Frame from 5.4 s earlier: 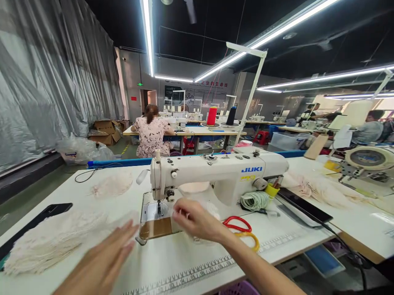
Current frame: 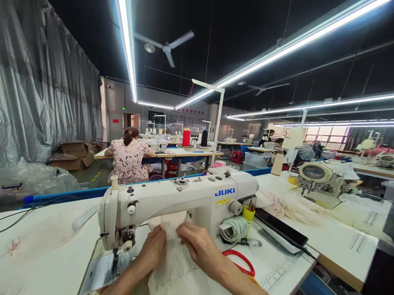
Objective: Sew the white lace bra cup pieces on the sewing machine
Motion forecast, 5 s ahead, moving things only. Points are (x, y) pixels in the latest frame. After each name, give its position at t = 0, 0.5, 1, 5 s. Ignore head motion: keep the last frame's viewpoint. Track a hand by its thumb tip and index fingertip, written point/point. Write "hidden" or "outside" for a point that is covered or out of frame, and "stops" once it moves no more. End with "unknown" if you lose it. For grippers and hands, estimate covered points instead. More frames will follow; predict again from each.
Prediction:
sheer white mesh lining piece: (172, 246) outside hidden (296, 262)
left hand: (172, 239)/(177, 231) outside unknown
right hand: (182, 235)/(176, 240) outside unknown

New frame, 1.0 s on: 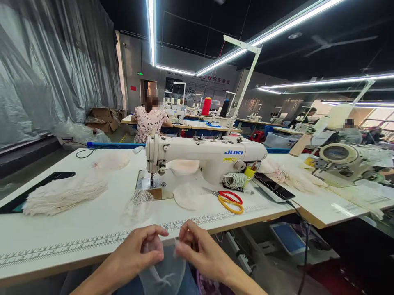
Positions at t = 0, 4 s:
sheer white mesh lining piece: (165, 269) (276, 195)
left hand: (166, 252)/(169, 239) (239, 195)/(255, 197)
right hand: (172, 248)/(178, 243) (289, 192)/(286, 199)

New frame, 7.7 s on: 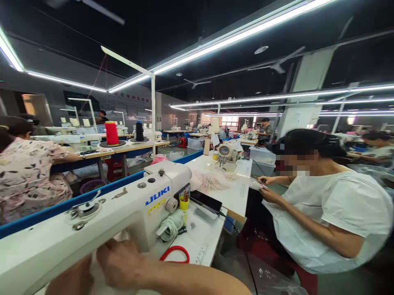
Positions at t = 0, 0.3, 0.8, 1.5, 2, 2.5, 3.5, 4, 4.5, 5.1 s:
sheer white mesh lining piece: (98, 275) (128, 265) outside hidden hidden hidden hidden hidden hidden hidden
right hand: (101, 270)/(97, 257) (145, 237)/(147, 249) outside unknown

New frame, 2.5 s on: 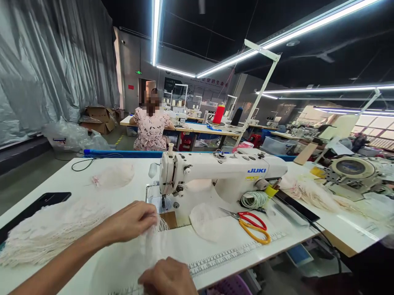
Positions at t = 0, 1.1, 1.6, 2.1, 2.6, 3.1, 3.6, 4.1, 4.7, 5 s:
white lace bra cup piece: (154, 236) hidden hidden (166, 238) (163, 237) (159, 234) (157, 225) (153, 232) (153, 232) (156, 229)
sheer white mesh lining piece: (132, 258) hidden hidden (165, 239) (162, 236) (157, 237) (156, 229) (152, 231) (153, 231) (157, 228)

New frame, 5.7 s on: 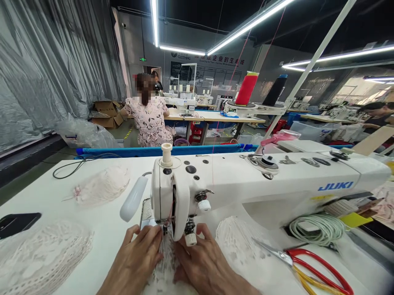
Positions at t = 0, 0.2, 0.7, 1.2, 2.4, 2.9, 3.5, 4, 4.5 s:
white lace bra cup piece: (165, 264) (165, 259) (167, 266) (162, 262) (163, 259) (159, 245) (157, 230) stops
sheer white mesh lining piece: (164, 270) (165, 264) (167, 274) (161, 266) (162, 261) (159, 246) (156, 231) stops
left hand: (157, 243)/(167, 233) (158, 237)/(166, 237) (167, 286)/(168, 278) (155, 270)/(162, 278) (160, 293)/(167, 289) (161, 271)/(168, 264) (160, 248)/(173, 236) (161, 258)/(168, 251) (156, 266)/(168, 258)
right hand: (170, 269)/(179, 255) (171, 259)/(181, 254) outside/(178, 288) (169, 289)/(171, 284) (176, 293)/outside outside/(169, 262) (165, 292)/(168, 234) outside/(173, 258) (170, 291)/(172, 257)

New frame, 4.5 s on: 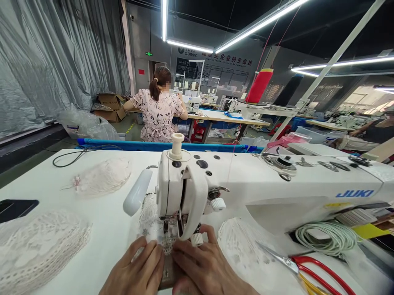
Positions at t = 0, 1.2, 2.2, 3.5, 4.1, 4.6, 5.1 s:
white lace bra cup piece: (158, 229) outside hidden hidden hidden hidden hidden
sheer white mesh lining piece: (157, 229) outside hidden hidden hidden hidden hidden
left hand: (156, 264)/(168, 256) outside unknown
right hand: (171, 293)/(173, 255) outside/(160, 266) unknown

